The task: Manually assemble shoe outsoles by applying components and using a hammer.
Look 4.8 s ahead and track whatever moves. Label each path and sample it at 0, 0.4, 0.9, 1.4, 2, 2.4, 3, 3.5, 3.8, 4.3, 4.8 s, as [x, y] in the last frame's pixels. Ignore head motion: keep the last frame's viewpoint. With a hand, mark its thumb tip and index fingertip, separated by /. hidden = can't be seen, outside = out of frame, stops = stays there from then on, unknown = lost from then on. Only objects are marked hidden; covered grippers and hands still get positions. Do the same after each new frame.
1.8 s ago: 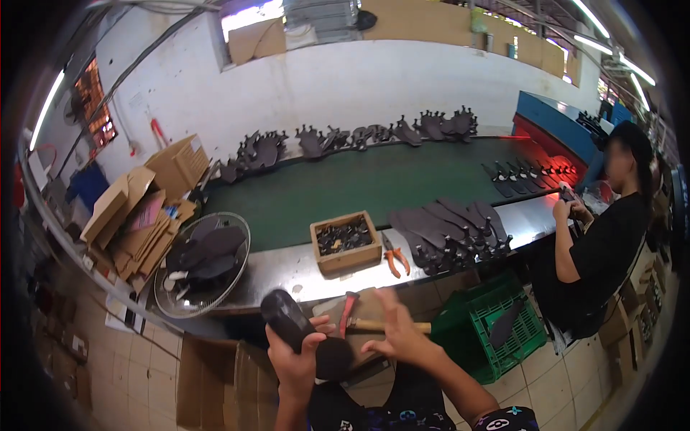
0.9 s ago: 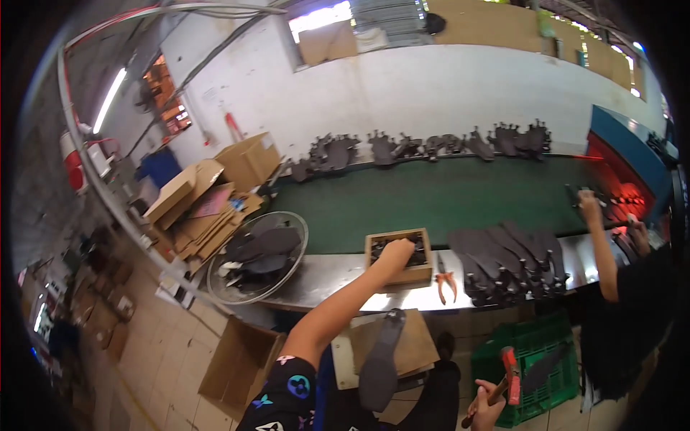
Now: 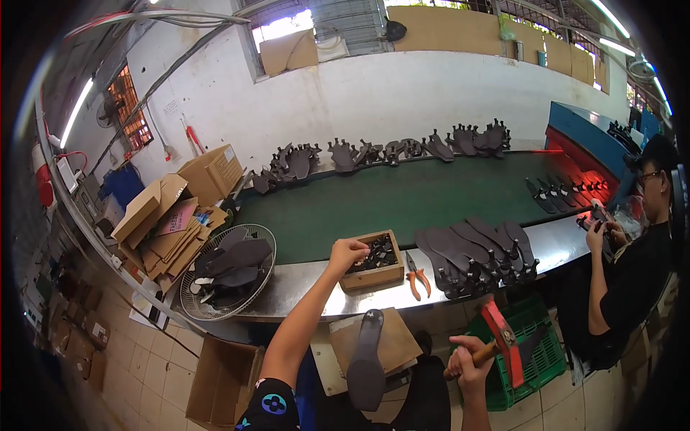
red-headed hammer with wooden handle: [496, 346] [453, 323] [409, 298] [376, 312] [386, 325] [396, 326] [378, 345] [383, 356] stops
black heeled shoe outsole: [367, 361] [367, 361] [369, 364] [384, 371] [382, 371] [381, 370] [366, 423] outside outside [240, 271] [231, 258]
small black heel tip: [365, 253] [380, 329] [376, 315] hidden hidden hidden hidden hidden hidden hidden hidden
left hand: [369, 251]/[367, 246] [369, 328]/[373, 323] [379, 319]/[371, 308] [377, 329]/[373, 321] [377, 333]/[373, 316] [376, 338]/[350, 298] [376, 409]/[387, 402] outside outside [207, 303]/[195, 299] [350, 315]/[321, 283]
right hand: [459, 348]/[453, 339] [400, 344]/[400, 326] [387, 327]/[389, 320] [379, 327]/[378, 317] [396, 351]/[394, 325] [405, 358]/[397, 329] [403, 357]/[387, 339] outside/[376, 427] outside/[376, 429] [484, 254]/[491, 245] [445, 234]/[447, 242]

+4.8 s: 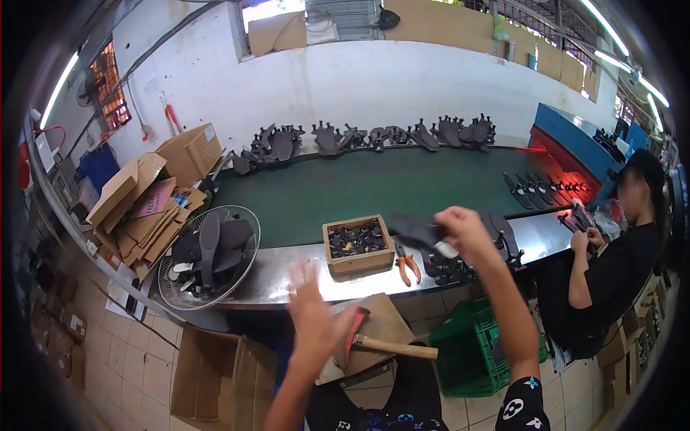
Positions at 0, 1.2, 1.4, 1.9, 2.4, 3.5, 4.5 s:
red-headed hammer with wooden handle: [377, 344] [491, 350] [466, 339] [442, 292] [444, 290] [467, 334] [370, 290]
black heeled shoe outsole: hidden [368, 336] [368, 336] [368, 336] [368, 336] [368, 336] [370, 361]
small black heel tip: hidden hidden hidden hidden hidden [403, 362] [358, 314]
left hand: [343, 302]/[312, 268] [328, 242]/[328, 240] [328, 246]/[327, 245] [341, 238]/[340, 239] [336, 249]/[333, 244] [388, 372]/[395, 354] [366, 320]/[360, 309]
right hand: [438, 220]/[439, 228] [466, 359]/[464, 360] [443, 347]/[440, 347] [417, 303]/[410, 299] [412, 302]/[406, 296] [405, 374]/[403, 355] [371, 307]/[370, 302]

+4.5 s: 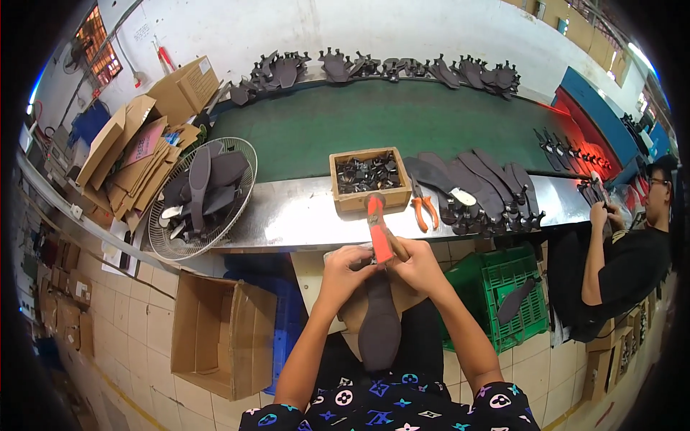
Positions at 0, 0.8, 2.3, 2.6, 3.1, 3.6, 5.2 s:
red-headed hammer with wooden handle: [385, 234] [411, 277] [387, 296] stops
black heeled shoe outsole: [378, 316] [382, 320] [383, 417] outside [393, 428] [381, 404] [173, 211]
left hand: [377, 268]/[371, 255] [376, 270]/[378, 255] [394, 392]/[412, 399] [395, 411]/[416, 414] [397, 400]/[412, 391] [396, 385]/[407, 365] [330, 232]/[294, 183]
right hand: [385, 255]/[384, 248] [410, 308]/[415, 273] [406, 376]/[378, 380] [417, 398]/[382, 400] [396, 395]/[379, 385] [407, 381]/[390, 369] [428, 152]/[439, 154]

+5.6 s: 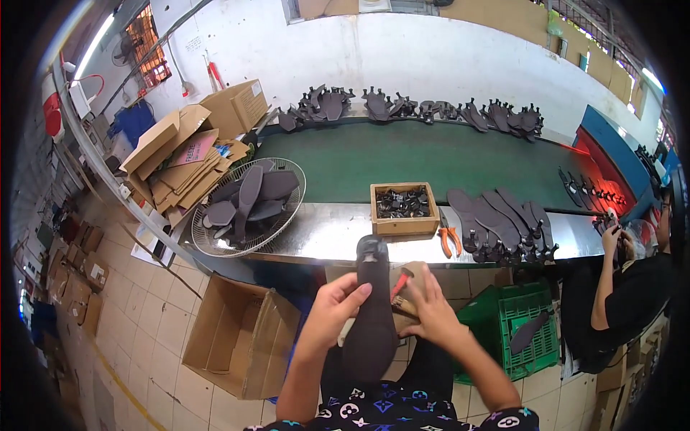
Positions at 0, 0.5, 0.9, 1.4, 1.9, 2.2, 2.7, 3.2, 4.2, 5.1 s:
red-headed hammer with wooden handle: [403, 300] [501, 363] [493, 319] [468, 259] [438, 248] [408, 270] [404, 272] [478, 301] [417, 304] [417, 304]
black outsole with shiny heel: [370, 312] [405, 306] [405, 306] [405, 306] [386, 316] [406, 330] [395, 335] [395, 333] [399, 399] [413, 416]
small black heel tip: hidden hidden hidden [430, 264] [401, 268] [396, 286] hidden hidden hidden hidden
left hand: [371, 286]/[378, 281] [392, 254]/[378, 229] [400, 215]/[395, 212] [415, 269]/[419, 261] [403, 279]/[403, 267] [398, 293]/[398, 281] [398, 292]/[396, 280] [399, 301]/[381, 255] [409, 381]/[418, 385] [422, 404]/[433, 417]
right hand: [417, 317]/[422, 273] [482, 366]/[480, 368] [476, 328]/[472, 330] [443, 278]/[442, 269] [416, 275]/[418, 272] [408, 282]/[409, 274] [417, 289]/[418, 276] [441, 320]/[445, 294] [411, 343]/[396, 330] [454, 379]/[415, 391]

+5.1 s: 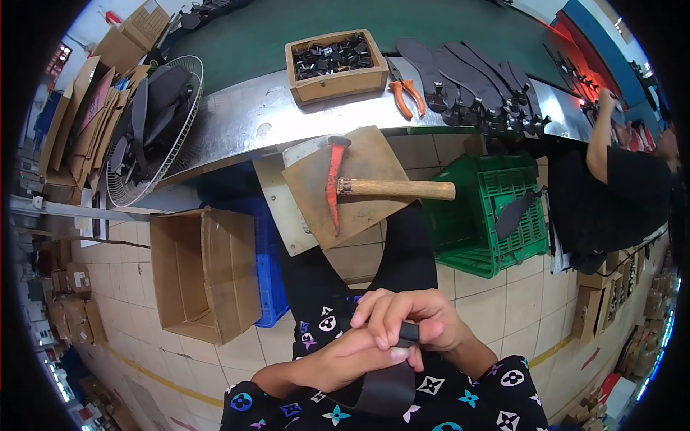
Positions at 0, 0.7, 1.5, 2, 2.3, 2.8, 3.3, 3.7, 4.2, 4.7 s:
red-headed hammer with wooden handle: [369, 187] [369, 187] [369, 187] [369, 187] [369, 187] [423, 218] [461, 240] [460, 226] [459, 129] [376, 118]
black outsole with shiny heel: [388, 383] [402, 392] [438, 272] [503, 217] stops
black heeled shoe outsole: hidden hidden hidden hidden [504, 60] [306, 210] [349, 215] [349, 215] [349, 215] [338, 211]
small black heel tip: hidden hidden hidden hidden hidden hidden hidden hidden [405, 143] [340, 137]
left hand: [401, 353]/[418, 364] [405, 374]/[423, 365] [442, 276]/[436, 216] [408, 231]/[394, 178] [386, 192]/[380, 150] [334, 189]/[307, 136] [333, 145]/[295, 120] [322, 52]/[313, 53] [372, 150]/[390, 142] [341, 147]/[326, 130]
right hand: [443, 331]/[386, 340] [445, 378]/[394, 337] [453, 310]/[446, 273] [537, 144]/[539, 141] [523, 63]/[529, 68] [363, 193]/[348, 130] [453, 262]/[460, 259] [447, 227]/[447, 222] [425, 153]/[418, 142] [358, 147]/[361, 139]

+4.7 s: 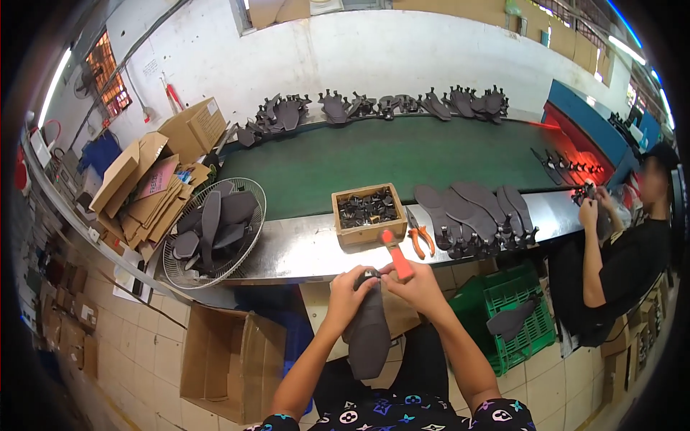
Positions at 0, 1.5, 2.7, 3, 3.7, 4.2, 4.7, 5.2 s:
red-headed hammer with wooden handle: [398, 260] [392, 282] [391, 312] [391, 312] [391, 312] [391, 312] [391, 312] [493, 347]
black heeled shoe outsole: [368, 326] [380, 334] outside [389, 428] [209, 239] [201, 232] stops
black heeled shoe outsole: [433, 208] [433, 208] [433, 208] [433, 208] [433, 208] [434, 204] [342, 288] [384, 326]
left hand: [372, 280]/[361, 267] [376, 305]/[348, 265] [405, 415]/[421, 417] [401, 407]/[414, 397] [205, 245]/[194, 240] [327, 267]/[306, 241] [329, 287]/[302, 265] [362, 288]/[345, 271]
right hand: [385, 281]/[387, 275] [402, 305]/[402, 279] [423, 395]/[391, 405] [399, 404]/[384, 394] [479, 230]/[486, 226] [432, 229]/[438, 221] [380, 330]/[374, 284] [474, 359]/[471, 361]

